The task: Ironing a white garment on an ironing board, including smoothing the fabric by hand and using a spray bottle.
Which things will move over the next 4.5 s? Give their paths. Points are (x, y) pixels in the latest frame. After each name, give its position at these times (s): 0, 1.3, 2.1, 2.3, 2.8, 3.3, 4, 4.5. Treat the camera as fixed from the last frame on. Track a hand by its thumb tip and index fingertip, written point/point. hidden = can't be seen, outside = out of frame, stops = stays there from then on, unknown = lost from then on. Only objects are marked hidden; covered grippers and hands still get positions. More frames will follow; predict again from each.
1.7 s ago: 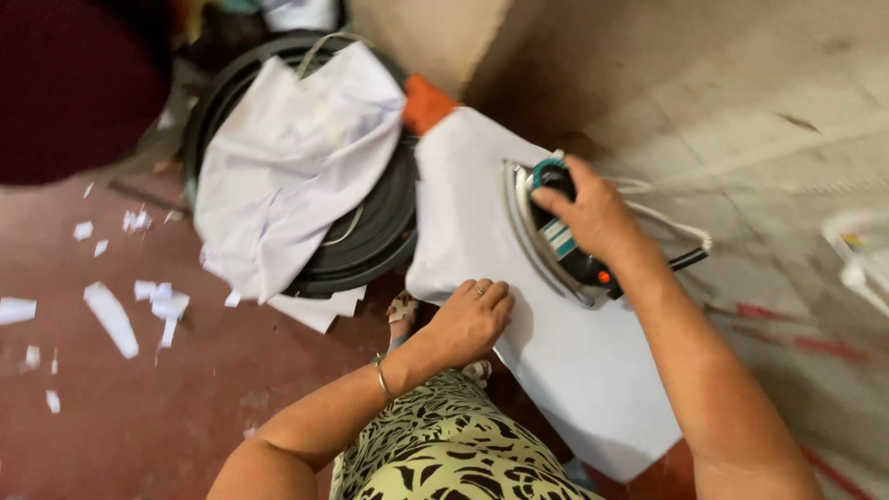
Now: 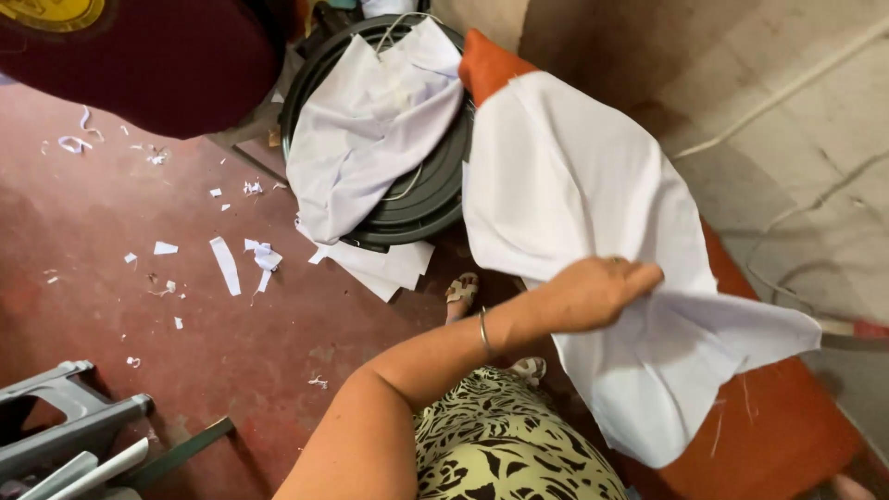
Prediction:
white fabric panel: (611, 264) (396, 136) stops
white garment with zipper: (372, 128) (260, 38) (660, 255) (642, 299) (631, 296) (649, 292) (636, 276) (636, 276)
left hand: (624, 289)/(643, 286) (210, 31)/(224, 39) (864, 394)/(874, 347) (604, 264)/(625, 245) (551, 156)/(557, 145) (592, 286)/(624, 251) (600, 289)/(623, 237) outside/(721, 490)
right hand: (770, 455)/(851, 401) (365, 177)/(396, 125) (658, 371)/(661, 364) (658, 406)/(641, 401) (658, 432)/(672, 420) (645, 477)/(668, 473) outside unknown

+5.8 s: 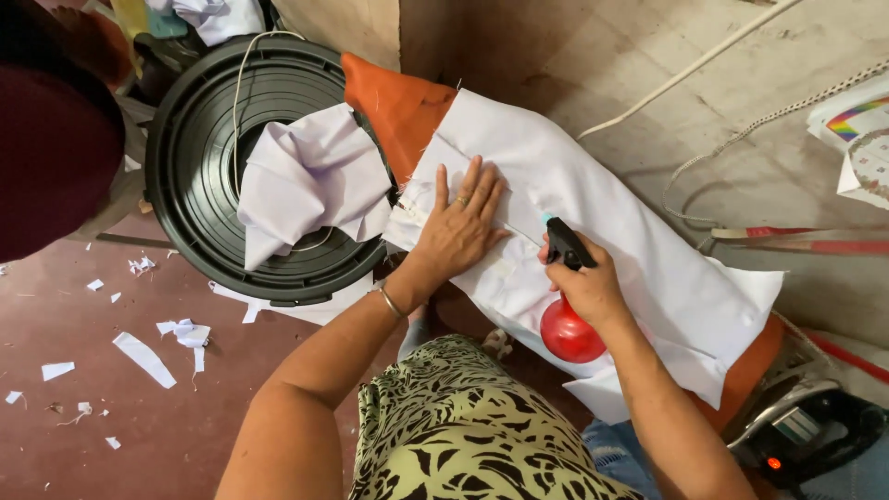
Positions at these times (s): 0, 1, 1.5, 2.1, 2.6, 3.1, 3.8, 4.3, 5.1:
white garment with zipper: (583, 250) (583, 250) (583, 250) (561, 247) (579, 262) (584, 251) stops
red spray bottle with black trigger: (571, 308) (507, 262) (517, 296) (638, 416) (718, 390) (601, 393) (553, 343) (527, 322) (494, 291)
left hand: (513, 233)/(505, 179) (473, 217)/(464, 162) (426, 176)/(421, 135) (421, 183)/(407, 193) (478, 121)/(468, 124) (506, 319)/(523, 292) (506, 311)/(512, 258) (489, 285)/(486, 229) (457, 241)/(441, 188)
right hand: (553, 270)/(544, 240) (482, 221)/(470, 207) (503, 274)/(489, 244) (637, 374)/(667, 341) (720, 338)/(733, 319) (573, 366)/(570, 329) (528, 311)/(525, 292) (497, 285)/(495, 267) (459, 256)/(459, 230)

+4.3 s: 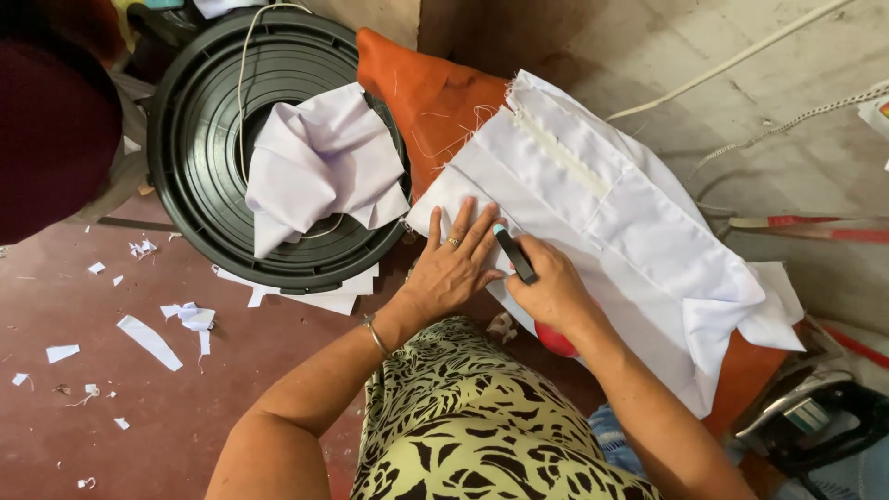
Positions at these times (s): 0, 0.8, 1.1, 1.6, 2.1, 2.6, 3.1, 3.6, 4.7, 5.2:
black and teal electric iron: (814, 419) (814, 419) (814, 419) (814, 419) (814, 419) (814, 419) (800, 410) (795, 412) (513, 238) (487, 221)
white garment with zipper: (604, 236) (604, 236) (604, 236) (584, 239) (543, 219) (584, 243) (584, 243) (584, 243) (598, 210) (593, 215)
red spray bottle with black trigger: (547, 314) (515, 283) (552, 320) (702, 481) (687, 460) (703, 455) (703, 455) hidden hidden hidden
left hand: (506, 275)/(505, 218) (474, 230)/(458, 174) (443, 190)/(422, 141) (419, 161)/(405, 147) (378, 142)/(368, 129) (545, 253)/(513, 200) (535, 264)/(512, 220) (442, 198)/(427, 166) (437, 147)/(434, 153) (415, 141)/(426, 148)
right hand: (514, 275)/(512, 256) (477, 246)/(478, 219) (524, 293)/(520, 250) (714, 461)/(734, 457) (695, 452)/(699, 452) (715, 488)/(742, 478) (846, 412)/(825, 411) (802, 413)/(806, 455) (510, 239)/(533, 250) (487, 217)/(516, 228)

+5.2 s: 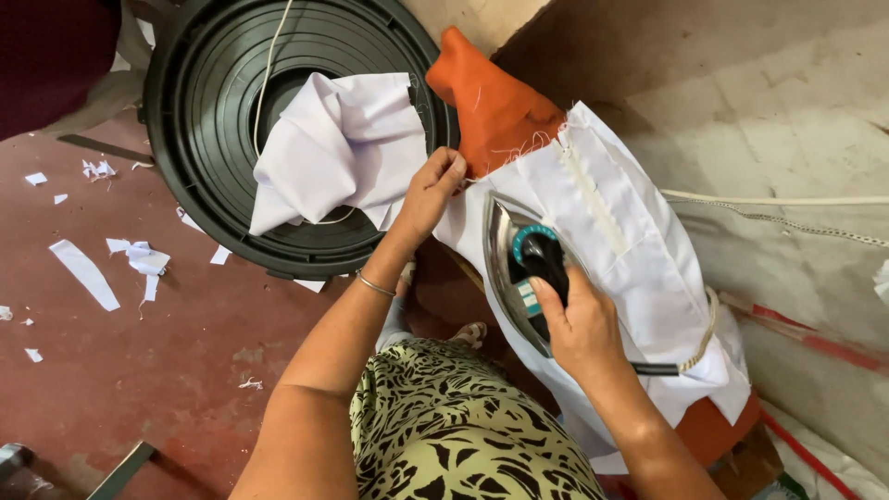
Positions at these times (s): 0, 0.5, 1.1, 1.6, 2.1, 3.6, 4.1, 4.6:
black and teal electric iron: (528, 275) (524, 265) (534, 268) (532, 275) (537, 283) (647, 381) (669, 281) (635, 244)
white garment with zipper: (611, 278) (604, 276) (608, 271) (608, 275) (610, 279) (524, 267) (580, 305) (586, 296)
left hand: (462, 161)/(469, 170) (437, 153)/(482, 180) (413, 142)/(487, 186) (410, 140)/(488, 185) (412, 140)/(487, 182) (398, 248)/(393, 252) (540, 210)/(558, 178) (535, 205)/(536, 148)
right hand: (533, 274)/(554, 288) (524, 260)/(543, 289) (532, 260)/(550, 273) (528, 269)/(549, 275) (531, 276)/(553, 279) (696, 387)/(685, 354) (698, 270)/(723, 304) (642, 230)/(663, 244)

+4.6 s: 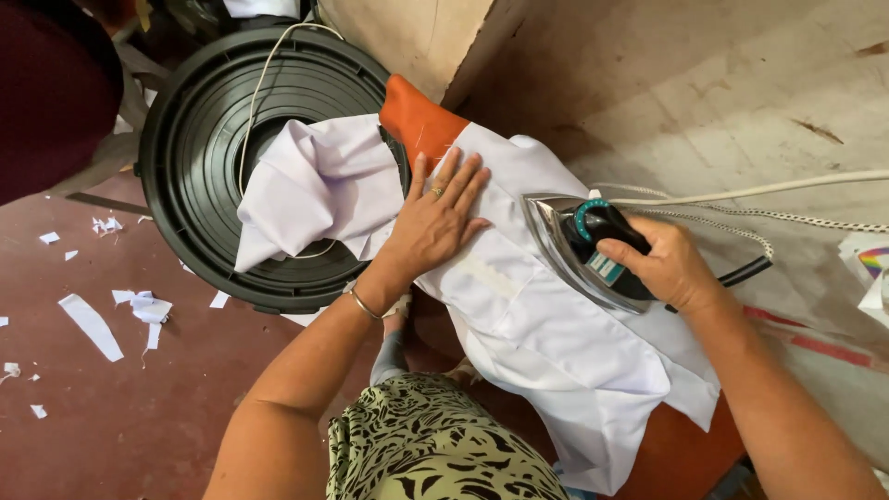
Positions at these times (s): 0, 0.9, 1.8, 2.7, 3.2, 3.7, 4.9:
black and teal electric iron: (593, 253) (533, 219) (479, 184) (472, 161) (807, 461) outside outside
white garment with zipper: (549, 306) (525, 292) (527, 304) (537, 318) (571, 304) (616, 286) (619, 339)
left hand: (492, 223)/(488, 170) (415, 184)/(412, 168) (428, 199)/(419, 204) (437, 199)/(424, 190) unknown
right hand: (592, 237)/(616, 250) (526, 193)/(548, 200) (465, 151)/(496, 162) (457, 136)/(491, 139) (805, 425)/(797, 445) outside (751, 499)/(742, 499)

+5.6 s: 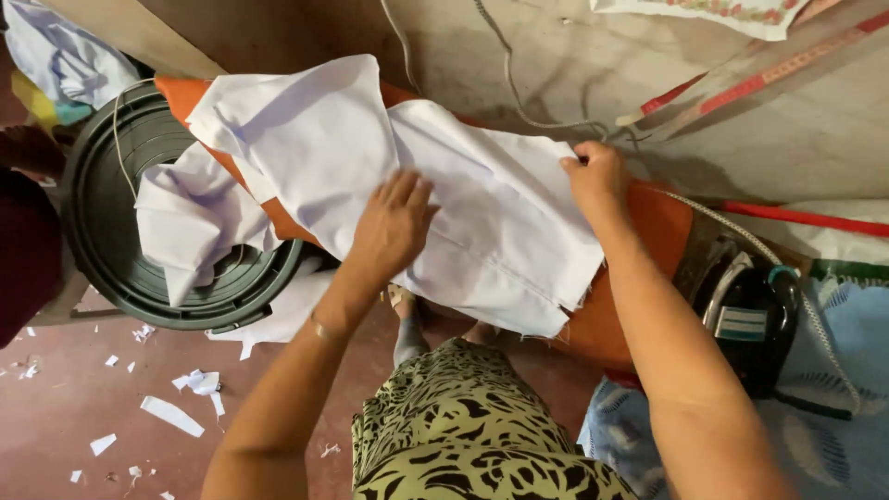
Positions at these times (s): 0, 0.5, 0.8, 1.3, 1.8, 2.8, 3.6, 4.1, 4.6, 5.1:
black and teal electric iron: (747, 322) (747, 322) (747, 322) (747, 322) (747, 322) (747, 322) (747, 322) (747, 322) (754, 322) (656, 298)
white garment with zipper: (403, 194) (420, 206) (427, 210) (424, 188) (407, 184) stops
left hand: (440, 212)/(434, 193) (430, 213)/(412, 160) (429, 135)/(421, 114) (456, 38)/(469, 31) (431, 222)/(415, 167) (510, 264)/(514, 211) (526, 280)/(522, 216) (531, 275)/(509, 207) (525, 275)/(515, 209) (514, 265)/(492, 200)
right hand: (558, 160)/(573, 151) (622, 160)/(636, 139) (496, 253)/(498, 221) (483, 283)/(471, 250) (508, 274)/(522, 231) (527, 268)/(550, 226) (650, 379)/(654, 371) (805, 385)/(832, 379) (799, 296)/(778, 315) (683, 293)/(706, 326)

